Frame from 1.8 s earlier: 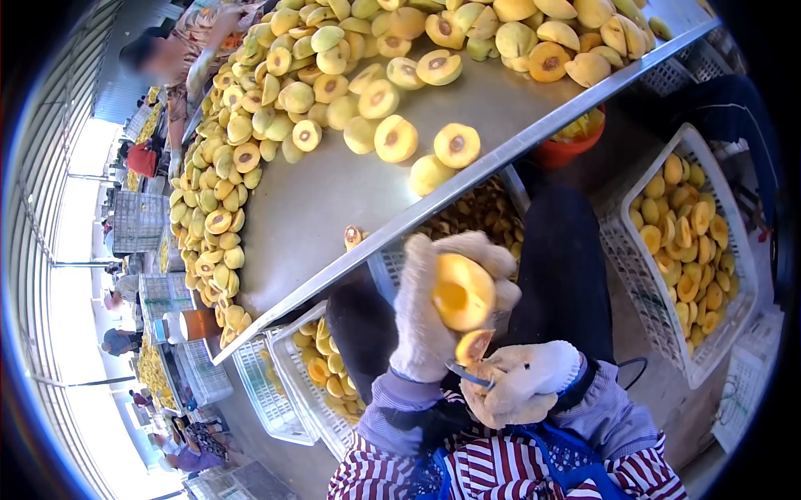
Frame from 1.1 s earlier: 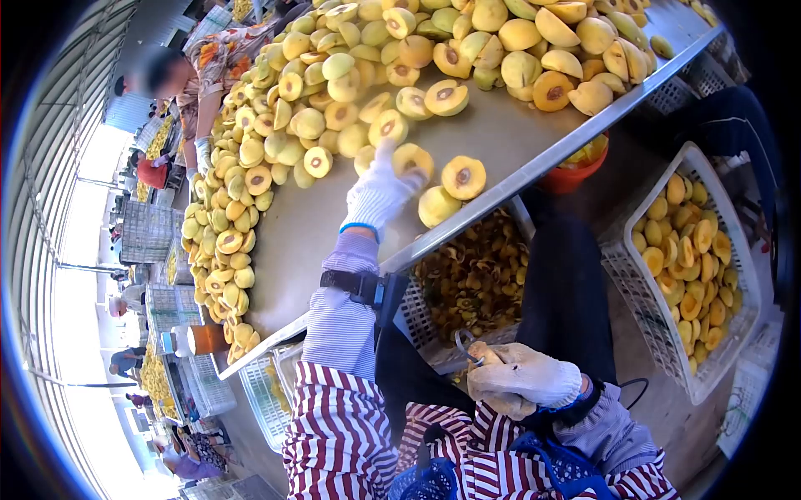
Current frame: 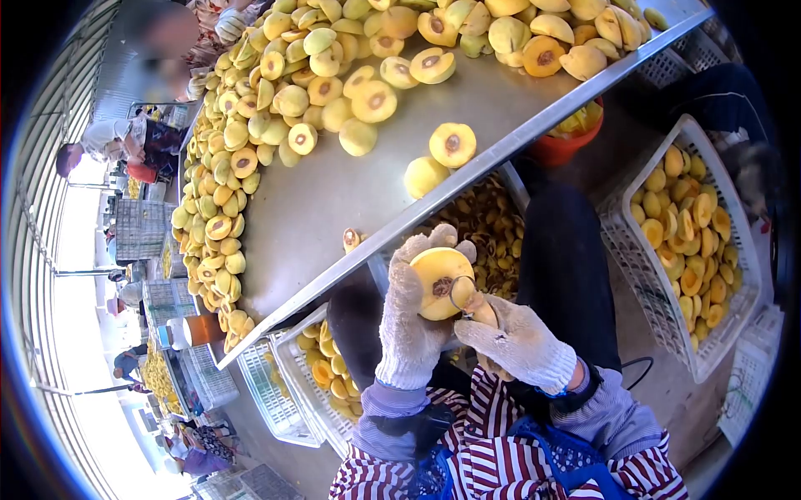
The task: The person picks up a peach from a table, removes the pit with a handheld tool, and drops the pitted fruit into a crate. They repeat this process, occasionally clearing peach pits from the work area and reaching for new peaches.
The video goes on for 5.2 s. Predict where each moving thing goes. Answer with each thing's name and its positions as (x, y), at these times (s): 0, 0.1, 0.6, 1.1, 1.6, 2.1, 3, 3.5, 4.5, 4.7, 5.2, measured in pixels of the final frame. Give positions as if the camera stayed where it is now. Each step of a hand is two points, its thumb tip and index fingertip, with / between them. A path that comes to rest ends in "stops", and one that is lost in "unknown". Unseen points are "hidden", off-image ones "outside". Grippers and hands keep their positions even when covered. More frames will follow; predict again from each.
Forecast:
wooden-handled loop pitting tool: (478, 309) (479, 309) (484, 323) (485, 335) (486, 349) (467, 342) (470, 309) (465, 320) (481, 334) (441, 376) (385, 391)
yellow peach half: (441, 282) (442, 284) (466, 285) (480, 306) (491, 301) hidden hidden hidden hidden hidden hidden
yellow peach half: (425, 177) (425, 177) (425, 177) (425, 177) (425, 177) (425, 177) (400, 194) (435, 286) (412, 297) (374, 332) (349, 364)
left hand: (405, 277)/(423, 235) (405, 276)/(424, 236) (450, 305)/(442, 250) (514, 315)/(506, 265) (440, 277)/(496, 251) (308, 306)/(285, 295) (362, 177)/(389, 159) (379, 273)/(422, 237) (397, 336)/(391, 285) (373, 383)/(338, 315) (277, 379)/(320, 330)
right hand: (455, 328)/(458, 319) (454, 328)/(458, 316) (460, 337)/(469, 359) (492, 329)/(531, 378) (499, 349)/(536, 389) (478, 361)/(481, 392) (455, 335)/(464, 351) (441, 339)/(450, 340) (478, 326)/(473, 320) (422, 352)/(423, 354) (379, 409)/(394, 414)

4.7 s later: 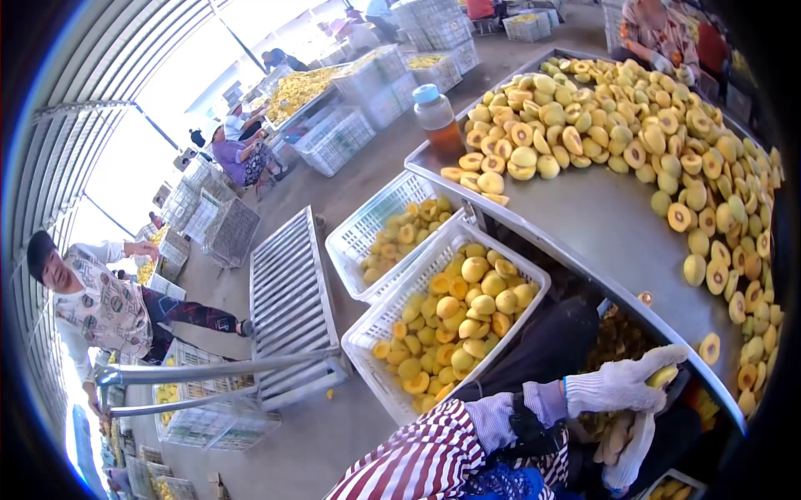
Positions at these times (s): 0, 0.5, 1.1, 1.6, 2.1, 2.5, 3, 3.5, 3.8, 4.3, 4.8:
wooden-handled loop pitting tool: (622, 427) (636, 407) (631, 412) (640, 412) (648, 412) (655, 412) (661, 385) (654, 378) (647, 387) (619, 332) hidden
yellow peach half: (662, 375) (640, 370) (639, 388) (664, 387) (659, 386) (655, 386) hidden hidden hidden hidden hidden
left hand: (657, 399)/(678, 352) (646, 331)/(663, 341) (663, 344)/(668, 369) (676, 396)/(685, 373) (678, 403)/(684, 393) (684, 340)/(680, 369) (659, 300)/(668, 282) (710, 352)/(717, 328) (683, 339)/(693, 311) (601, 367)/(608, 342) (644, 303)/(640, 295)
right hand: (646, 408)/(628, 406) (621, 410)/(611, 420) (620, 412)/(608, 413) (645, 408)/(627, 422) (644, 416)/(620, 443) (656, 416)/(641, 441) (661, 385)/(641, 407) (652, 379)/(635, 396) (647, 382)/(629, 400) (617, 344)/(615, 335) outside

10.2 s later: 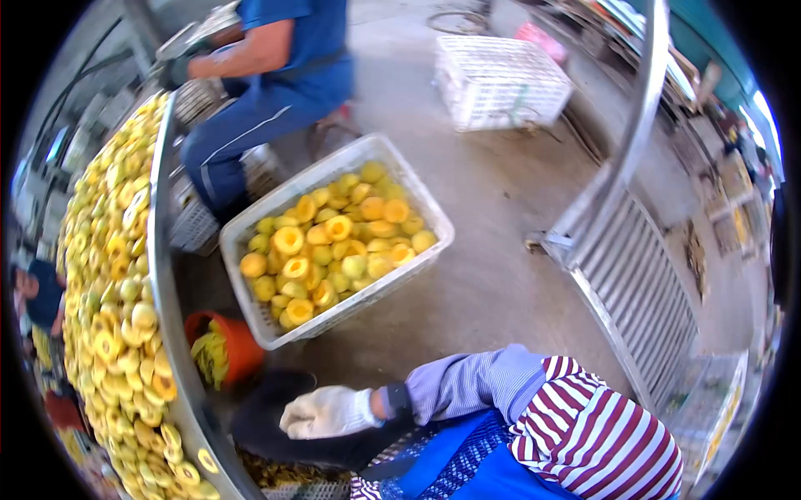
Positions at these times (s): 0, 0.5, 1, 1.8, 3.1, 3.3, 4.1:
wooden-handled loop pitting tool: hidden (264, 486) (235, 476) (247, 476) (247, 483) (243, 483) outside
yellow peach half: hidden hidden hidden hidden (211, 480) (212, 480) outside
bunch of peach halves: hidden outside (163, 488) outside outside stops

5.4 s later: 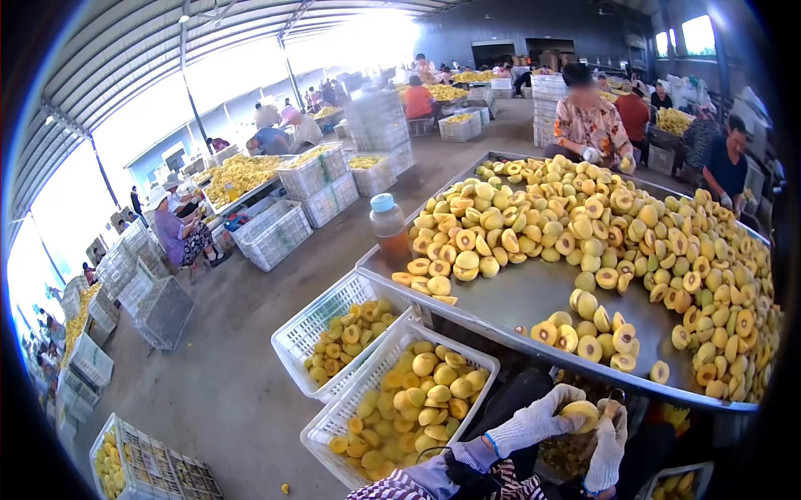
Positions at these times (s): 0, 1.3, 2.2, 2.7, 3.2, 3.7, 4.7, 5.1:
wooden-handled loop pitting tool: (611, 410) (616, 427) (615, 427) (619, 425) (607, 447) (611, 444) (619, 418) (613, 421)
yellow peach half: (578, 416) (621, 400) (626, 406) (637, 409) hidden hidden hidden hidden
left hand: (581, 419)/(583, 397) (626, 374)/(625, 381) (633, 385)/(628, 388) (648, 390)/(639, 399) (642, 400)/(642, 391) (643, 406)/(649, 396) (590, 349)/(586, 333) (600, 357)/(608, 335)
right hand: (607, 414)/(606, 404) (611, 430)/(609, 429) (615, 427)/(606, 436) (622, 425)/(602, 443) (620, 442)/(597, 451) (624, 436)/(607, 435) (618, 421)/(603, 432) (614, 420)/(596, 423)

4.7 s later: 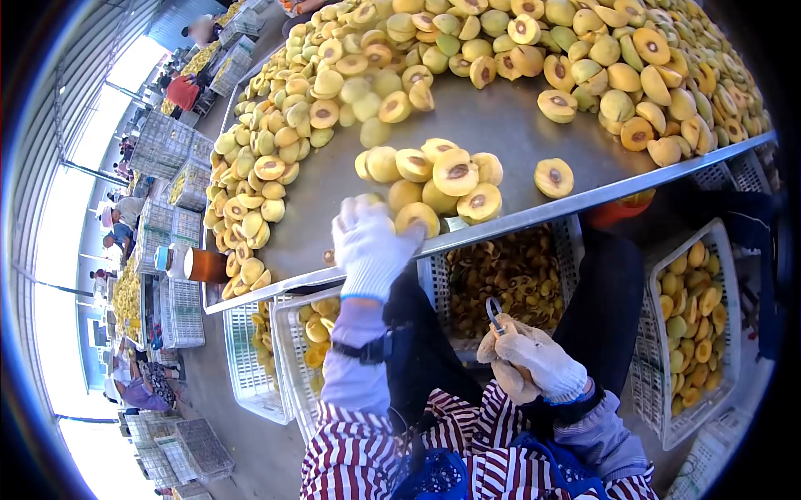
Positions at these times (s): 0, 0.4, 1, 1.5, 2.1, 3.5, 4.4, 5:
wooden-handled loop pitting tool: (502, 325) (499, 326) (510, 324) (520, 334) (514, 331) (539, 330) (532, 311) (506, 317)
yellow peach half: (418, 221) (435, 218) (487, 285) (515, 296) (494, 293) (546, 289) (298, 333) hidden
left hand: (411, 227)/(389, 214) (433, 227)/(422, 192) (455, 266)/(479, 242) (496, 274)/(502, 238) (487, 288)/(486, 252) (537, 295)/(541, 260) (306, 331)/(283, 312) (413, 227)/(400, 188)
right hand: (497, 337)/(486, 358) (487, 344)/(479, 334) (490, 343)/(491, 330) (498, 345)/(492, 347) (494, 346)/(497, 346) (524, 339)/(507, 349) (523, 327)/(520, 350) (491, 332)/(492, 328)

